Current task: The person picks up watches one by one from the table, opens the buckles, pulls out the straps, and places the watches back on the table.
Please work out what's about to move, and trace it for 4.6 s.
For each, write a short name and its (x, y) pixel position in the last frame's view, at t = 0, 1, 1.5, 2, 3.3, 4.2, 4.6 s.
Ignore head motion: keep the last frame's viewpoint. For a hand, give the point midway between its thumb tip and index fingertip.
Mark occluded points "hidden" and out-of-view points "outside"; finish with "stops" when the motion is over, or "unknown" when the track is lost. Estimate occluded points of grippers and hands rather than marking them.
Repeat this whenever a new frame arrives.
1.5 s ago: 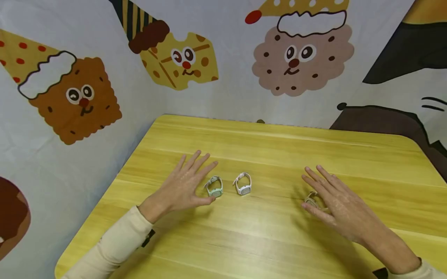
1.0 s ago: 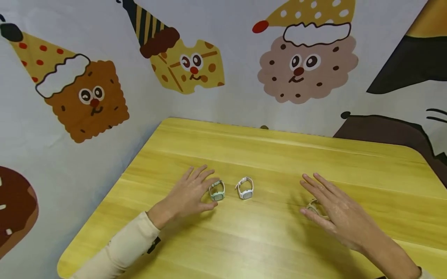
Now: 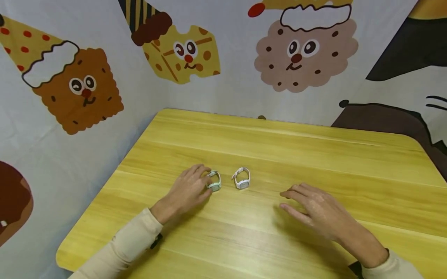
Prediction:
mint green watch: (214, 182) (219, 177) (224, 176) (230, 180) (247, 189) (257, 196) (257, 197)
left hand: (213, 189) (216, 187) (221, 186) (227, 191) (242, 199) (251, 203) (251, 202)
right hand: (283, 203) (282, 201) (282, 200) (284, 193) (271, 190) (265, 189) (264, 193)

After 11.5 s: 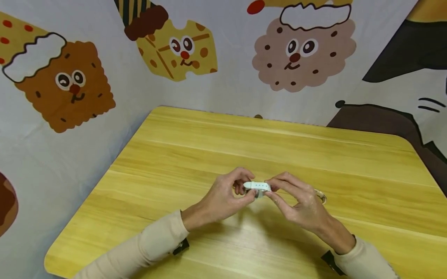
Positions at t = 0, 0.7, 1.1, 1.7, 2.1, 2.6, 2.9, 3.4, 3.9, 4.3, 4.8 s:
left hand: (256, 188) (257, 192) (256, 196) (256, 192) (255, 189) (255, 192) (256, 194) (256, 201) (255, 192) (253, 191) (254, 197)

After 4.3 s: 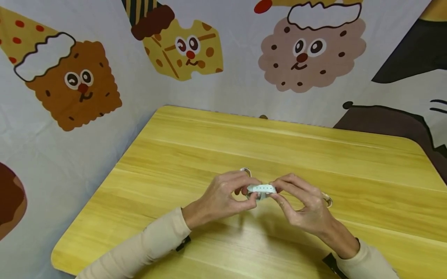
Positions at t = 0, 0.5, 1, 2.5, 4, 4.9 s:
left hand: (259, 191) (259, 198) (259, 205) (258, 192) (257, 195) (260, 191)

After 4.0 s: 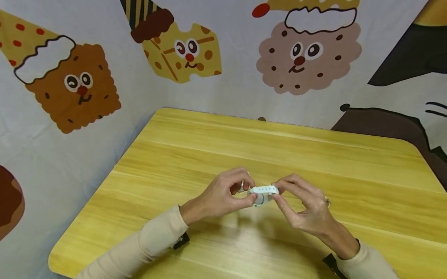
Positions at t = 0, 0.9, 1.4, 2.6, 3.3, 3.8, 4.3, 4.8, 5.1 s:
mint green watch: (263, 195) (265, 191) (265, 197) (264, 188) (271, 187) (269, 189) (265, 190) (263, 188) (262, 187)
left hand: (255, 196) (258, 192) (258, 199) (255, 187) (264, 190) (261, 193) (258, 192) (255, 192) (254, 191)
right hand: (276, 193) (278, 189) (278, 193) (276, 192) (286, 186) (282, 186) (274, 186) (276, 185) (277, 182)

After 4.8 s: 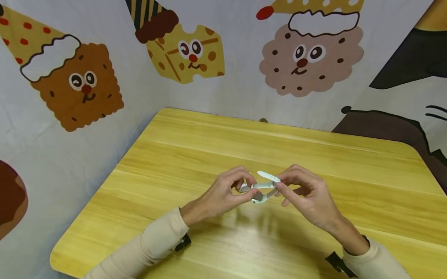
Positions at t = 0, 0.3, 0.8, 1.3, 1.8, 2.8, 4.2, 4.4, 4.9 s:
left hand: (257, 192) (256, 191) (269, 189) (269, 190) (268, 187) (266, 182) (266, 187) stops
right hand: (278, 185) (280, 182) (273, 184) (269, 185) (276, 181) (274, 182) (270, 188) stops

